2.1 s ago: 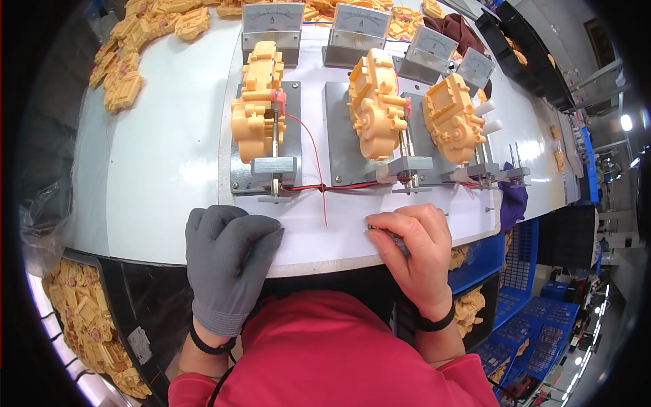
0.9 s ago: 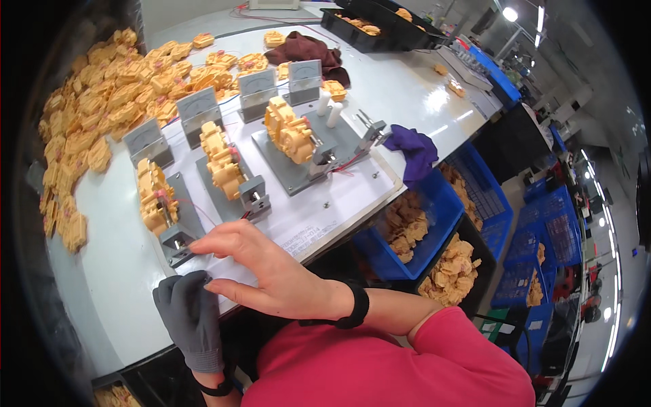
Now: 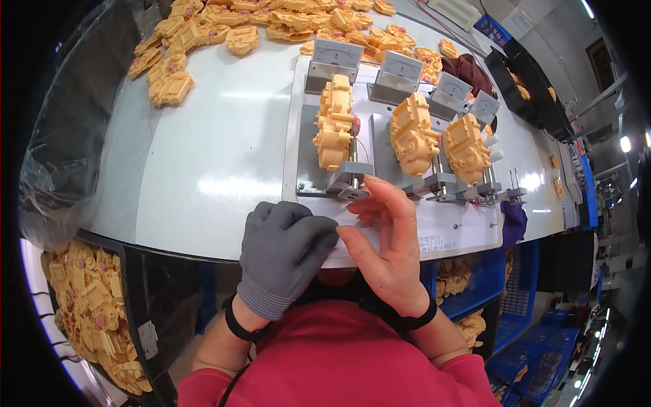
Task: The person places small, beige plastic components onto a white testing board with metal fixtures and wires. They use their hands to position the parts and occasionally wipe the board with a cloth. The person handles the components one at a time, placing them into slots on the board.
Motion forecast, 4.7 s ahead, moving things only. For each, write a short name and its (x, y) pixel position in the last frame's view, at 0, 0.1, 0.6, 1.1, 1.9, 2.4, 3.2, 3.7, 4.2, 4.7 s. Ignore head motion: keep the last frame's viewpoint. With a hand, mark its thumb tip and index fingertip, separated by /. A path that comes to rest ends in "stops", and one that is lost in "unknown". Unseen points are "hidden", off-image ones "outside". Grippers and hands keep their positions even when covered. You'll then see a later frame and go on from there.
beige plastic gearbox: (335, 122) (335, 122) (335, 122) (335, 122) (395, 20) hidden hidden hidden hidden hidden
metal sliding clamp plunger: (353, 191) (353, 191) (351, 192) (343, 188) (342, 177) (326, 181) (313, 188) stops
left hand: (327, 237)/(326, 223) (327, 237)/(325, 225) (328, 238)/(325, 227) (298, 218)/(299, 176) (389, 64)/(362, 9) unknown
right hand: (337, 234)/(363, 182) (337, 234)/(362, 181) (336, 233)/(363, 180) (333, 231)/(354, 176) (337, 232)/(347, 199) (330, 243)/(341, 195) (401, 231)/(404, 226) stops

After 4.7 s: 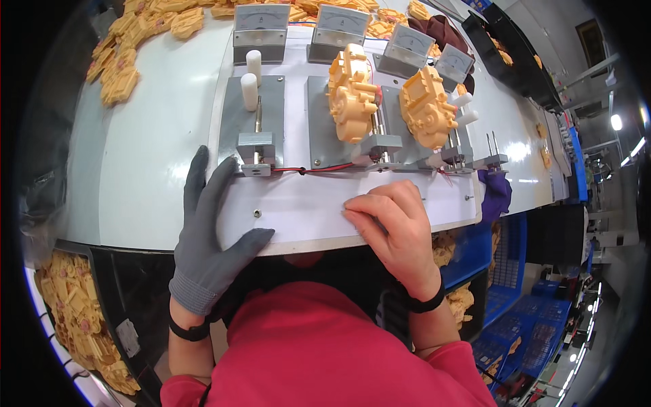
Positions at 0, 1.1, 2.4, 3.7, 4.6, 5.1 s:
metal sliding clamp plunger: (384, 164) (384, 164) (403, 163) (362, 156) (387, 163) (387, 163)
right hand: (351, 213)/(357, 208) (369, 210)/(389, 193) (394, 197)/(424, 155) (355, 206)/(370, 177) (419, 202)/(422, 198) (420, 201)/(421, 198)

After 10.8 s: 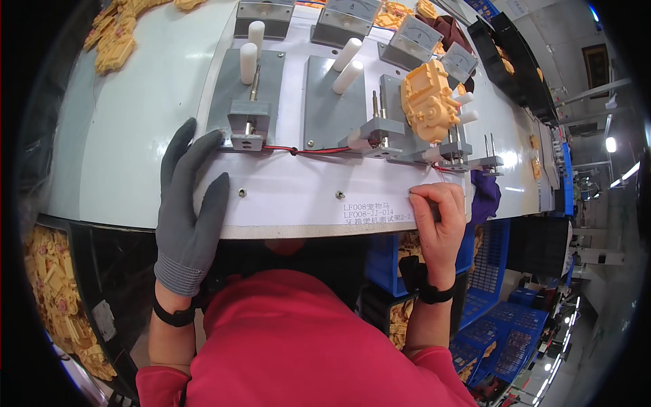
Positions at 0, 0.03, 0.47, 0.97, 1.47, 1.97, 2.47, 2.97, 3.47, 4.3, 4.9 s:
left hand: (216, 182)/(213, 136) (216, 182)/(212, 136) (211, 183)/(206, 135) (203, 182)/(199, 136) unknown

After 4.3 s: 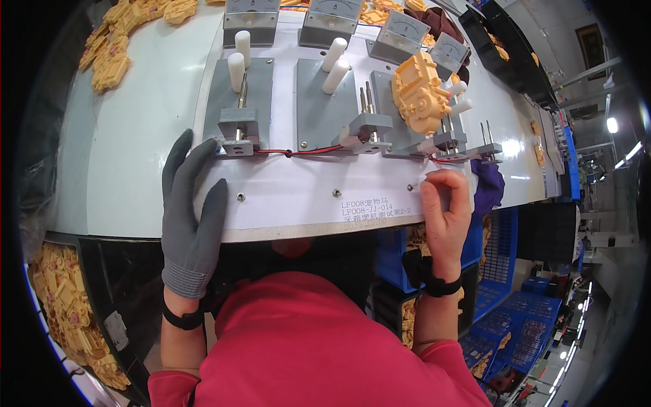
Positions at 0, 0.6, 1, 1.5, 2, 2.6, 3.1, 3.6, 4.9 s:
beige plastic gearbox: (421, 93) (421, 93) (421, 93) (421, 93) (421, 93) (407, 102) (501, 204) (427, 269) hidden
beige plastic gearbox: (180, 10) (180, 10) (180, 10) (180, 10) (180, 10) hidden hidden hidden (177, 28)
right hand: (418, 187)/(426, 179) (405, 192)/(415, 188) (406, 191)/(416, 188) (411, 192)/(425, 183) (448, 181)/(459, 159) (422, 173)/(430, 157) (445, 253)/(503, 193) (425, 272)/(423, 268) (409, 269)/(400, 249)

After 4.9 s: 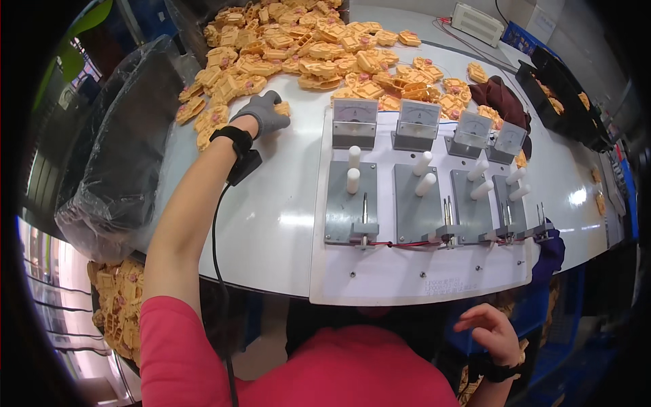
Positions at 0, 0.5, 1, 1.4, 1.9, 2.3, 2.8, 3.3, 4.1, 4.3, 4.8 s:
beige plastic gearbox: (278, 110) (267, 186) (288, 200) (306, 174) (350, 167) (353, 180) stops
beige plastic gearbox: (211, 135) (211, 135) (211, 135) (211, 135) (211, 135) (211, 135) (223, 139) (202, 162) (324, 125) (329, 106) (362, 113)
metal sliding clamp plunger: (364, 240) (361, 244) (362, 263) (362, 265) (363, 265) (363, 248) stops
metal sliding clamp plunger: (452, 240) (452, 240) (452, 240) (452, 240) (452, 240) (452, 240) (452, 240) (452, 240) (449, 244) (451, 248) (455, 267)
left hand: (283, 122)/(274, 103) (226, 172)/(265, 162) (261, 191)/(302, 190) (277, 164)/(305, 163) (361, 181)/(347, 137) (322, 175)/(322, 137) (234, 153)/(213, 128) (200, 164)/(198, 151) (281, 84)/(332, 96) (294, 74)/(336, 97) (341, 70)/(354, 102)
right hand: (470, 331)/(466, 314) (367, 282)/(376, 237) (357, 279)/(366, 250) (354, 282)/(363, 252) (353, 284)/(362, 254) (368, 275)/(391, 244) (439, 290)/(446, 279) (462, 275)/(468, 260) (443, 252)/(458, 223) (437, 256)/(451, 227) (432, 267)/(442, 247)

